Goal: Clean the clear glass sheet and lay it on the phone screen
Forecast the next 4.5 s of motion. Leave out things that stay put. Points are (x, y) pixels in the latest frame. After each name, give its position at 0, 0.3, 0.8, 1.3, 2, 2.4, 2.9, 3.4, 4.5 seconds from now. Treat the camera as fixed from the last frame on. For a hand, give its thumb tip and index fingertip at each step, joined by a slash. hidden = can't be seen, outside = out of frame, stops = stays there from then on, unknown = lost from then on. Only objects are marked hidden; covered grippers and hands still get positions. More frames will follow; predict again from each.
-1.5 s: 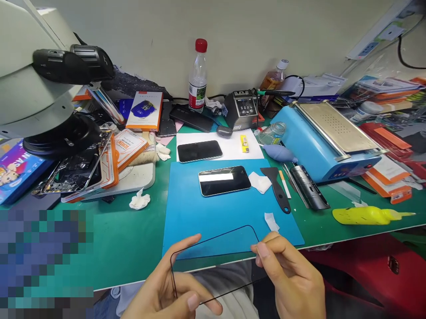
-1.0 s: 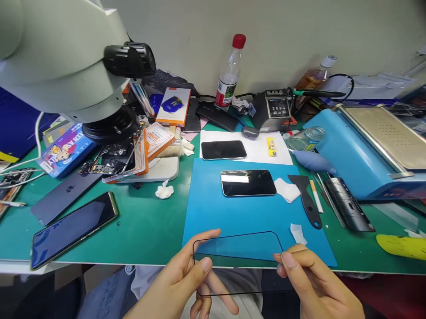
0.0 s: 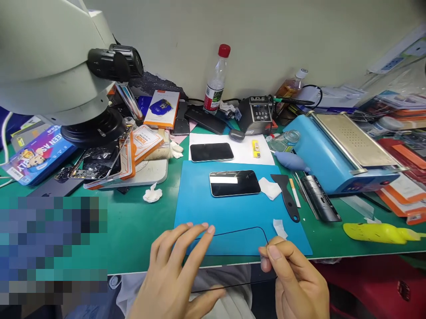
clear glass screen protector with black border: (228, 259) (228, 262) (229, 265) (240, 256) (283, 245) (286, 247) (298, 233) (275, 210) (217, 212)
black smartphone with silver edge: (234, 183) (234, 183) (234, 183) (234, 183) (234, 183) (234, 185) (210, 212) stops
left hand: (214, 271)/(210, 231) (217, 276)/(211, 235) (213, 280)/(210, 235) (224, 272)/(228, 228) (224, 195)/(223, 163) (227, 195)/(229, 177) (189, 226)/(196, 185) (188, 229)/(181, 186) (188, 229)/(182, 182)
right hand: (269, 245)/(268, 266) (273, 251)/(270, 272) (291, 268)/(276, 246) (257, 284)/(257, 223) (295, 269)/(309, 225) (303, 271)/(315, 230) (310, 250)/(317, 211) (282, 224)/(287, 188) (226, 218)/(226, 188)

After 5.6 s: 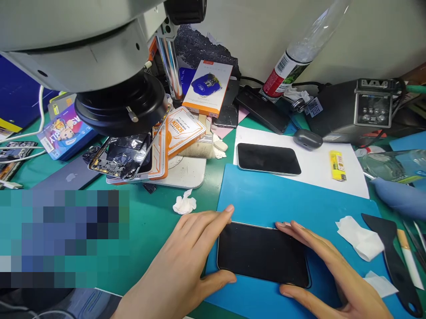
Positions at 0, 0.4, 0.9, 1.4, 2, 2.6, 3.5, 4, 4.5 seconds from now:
left hand: (223, 265)/(235, 208) (224, 265)/(233, 206) (226, 264)/(229, 205) (221, 259)/(227, 210) (223, 259)/(226, 212) (221, 261)/(231, 207) (231, 273)/(232, 208) (230, 267)/(231, 212) (229, 266)/(233, 214)
right hand: (282, 274)/(290, 223) (282, 275)/(289, 223) (282, 276)/(289, 225) (280, 281)/(292, 227) (291, 280)/(313, 223) (286, 282)/(297, 230) (292, 285)/(284, 250) (336, 273)/(319, 248) unknown

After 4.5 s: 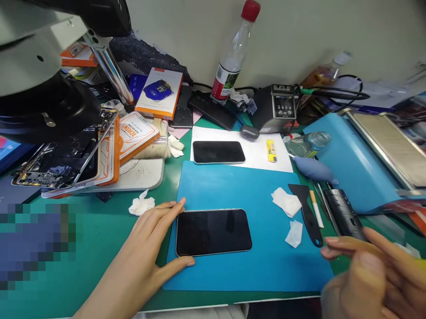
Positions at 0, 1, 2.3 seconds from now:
small white folded wipe: (294, 234) (237, 234) (210, 227)

